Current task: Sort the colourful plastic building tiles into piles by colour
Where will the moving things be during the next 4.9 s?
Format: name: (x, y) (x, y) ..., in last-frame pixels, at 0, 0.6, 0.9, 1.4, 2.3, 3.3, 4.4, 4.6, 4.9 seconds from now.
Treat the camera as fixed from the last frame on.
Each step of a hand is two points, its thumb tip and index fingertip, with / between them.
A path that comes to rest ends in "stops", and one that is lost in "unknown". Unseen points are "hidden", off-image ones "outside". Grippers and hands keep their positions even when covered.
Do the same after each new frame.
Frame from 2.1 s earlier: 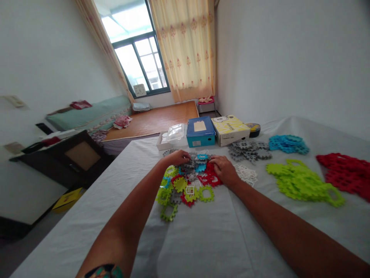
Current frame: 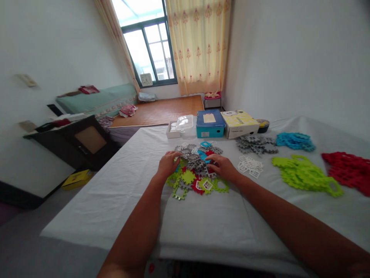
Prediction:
grey gear tile: hidden (212, 164) (234, 145) (269, 146) hidden hidden hidden hidden hidden
grey gear tile: hidden hidden hidden hidden (205, 168) (262, 138) (254, 138) hidden hidden
left hand: (181, 160)/(184, 157) (187, 159)/(187, 159) (187, 160)/(187, 159) (186, 160)/(187, 159) (190, 163)/(192, 159) (189, 161)/(190, 162) stops
right hand: (208, 165)/(205, 162) (215, 168)/(212, 163) (236, 143)/(237, 141) (274, 139)/(273, 138) (207, 165)/(204, 155) (255, 139)/(259, 137) (253, 141)/(251, 134) (214, 161)/(213, 156) (201, 174)/(202, 168)

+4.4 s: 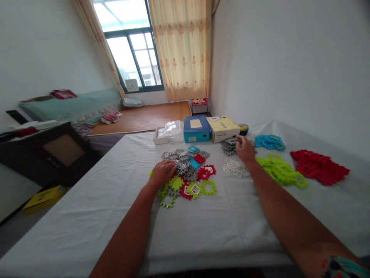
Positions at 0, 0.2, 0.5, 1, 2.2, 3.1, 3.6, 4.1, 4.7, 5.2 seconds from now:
grey gear tile: hidden hidden (191, 175) (199, 172) (199, 172) (240, 143) hidden hidden hidden hidden
grey gear tile: hidden hidden hidden hidden hidden hidden hidden (188, 175) (191, 174) (217, 152)
right hand: (235, 144)/(234, 138) (201, 165)/(200, 161) (189, 179)/(190, 173) (206, 169)/(205, 168) (201, 180)/(198, 172) (243, 144)/(240, 142) (212, 155)/(209, 152) (191, 177)/(189, 174) (191, 179)/(191, 173) (214, 154)/(215, 152)

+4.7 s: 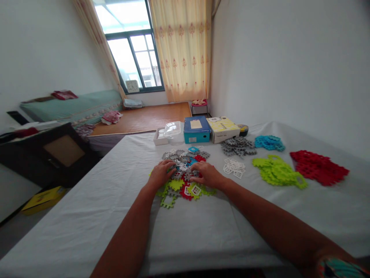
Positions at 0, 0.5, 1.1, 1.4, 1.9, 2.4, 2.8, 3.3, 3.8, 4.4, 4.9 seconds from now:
grey gear tile: (191, 175) (217, 152) (229, 148) (227, 147) (225, 148) hidden hidden hidden hidden hidden hidden
grey gear tile: hidden hidden hidden hidden hidden (193, 168) (194, 168) (233, 145) (230, 143) hidden hidden
left hand: (175, 170)/(176, 165) (175, 169)/(176, 166) (176, 169)/(176, 167) (175, 169)/(176, 167) (175, 169)/(176, 166) (189, 175)/(191, 172) (190, 177)/(193, 174) (179, 169)/(181, 167) (182, 173)/(183, 168) (181, 171)/(183, 169) (179, 172)/(181, 169)
right hand: (191, 179)/(192, 173) (214, 154)/(215, 152) (227, 147)/(231, 141) (227, 150)/(227, 144) (226, 150)/(225, 146) (195, 166)/(193, 164) (195, 168)/(195, 165) (230, 146)/(230, 140) (231, 144)/(233, 138) (218, 154)/(213, 150) (215, 156)/(210, 155)

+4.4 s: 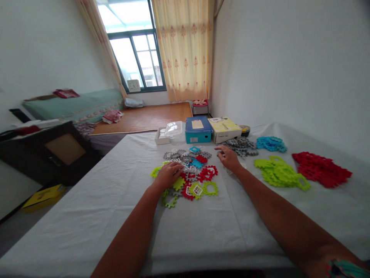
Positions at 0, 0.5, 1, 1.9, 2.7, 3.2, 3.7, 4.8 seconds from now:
grey gear tile: hidden hidden hidden (189, 172) (236, 145) hidden hidden hidden
left hand: (182, 171)/(185, 168) (181, 172)/(182, 169) (175, 162)/(178, 159) (186, 166)/(189, 165) (179, 162)/(182, 160) (182, 168)/(185, 166) (189, 175)/(191, 176) (183, 166)/(186, 166)
right hand: (219, 154)/(215, 151) (217, 156)/(212, 155) (208, 161)/(204, 158) (194, 174)/(192, 171) (238, 144)/(237, 142) (219, 159)/(216, 157) (208, 165)/(203, 164) (230, 145)/(230, 146)

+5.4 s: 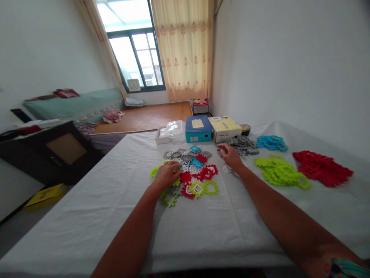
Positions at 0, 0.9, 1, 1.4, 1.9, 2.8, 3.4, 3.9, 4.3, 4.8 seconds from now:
red open-centre gear tile: hidden hidden hidden hidden (203, 176) (203, 177) (282, 151) (310, 164) hidden hidden
left hand: (181, 172)/(183, 167) (183, 165)/(183, 165) (184, 166)/(184, 166) (186, 168)/(185, 167) (184, 166)/(185, 165) (163, 158)/(164, 157) (159, 158)/(159, 156) unknown
right hand: (221, 150)/(218, 147) (202, 166)/(198, 163) (200, 170)/(196, 166) (198, 172)/(194, 165) (216, 159)/(217, 161) (204, 178)/(203, 172) (284, 150)/(285, 150) (311, 167)/(311, 163) (286, 161)/(280, 156) (210, 173)/(208, 167)

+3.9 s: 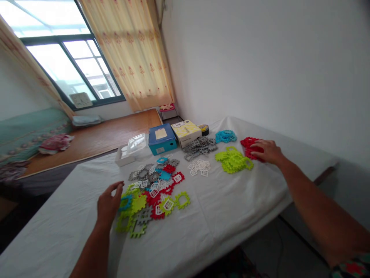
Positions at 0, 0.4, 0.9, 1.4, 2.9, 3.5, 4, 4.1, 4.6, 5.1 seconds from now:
red solid gear tile: hidden hidden hidden hidden (175, 178) (191, 170) (260, 142) (256, 143) hidden hidden
right hand: (253, 151)/(253, 148) (235, 153)/(232, 150) (181, 182)/(178, 177) (168, 193)/(168, 191) (176, 177)/(174, 174) (192, 169)/(194, 165) (262, 140)/(265, 140) (262, 139)/(264, 138) (173, 181)/(168, 175) (173, 178)/(169, 177)

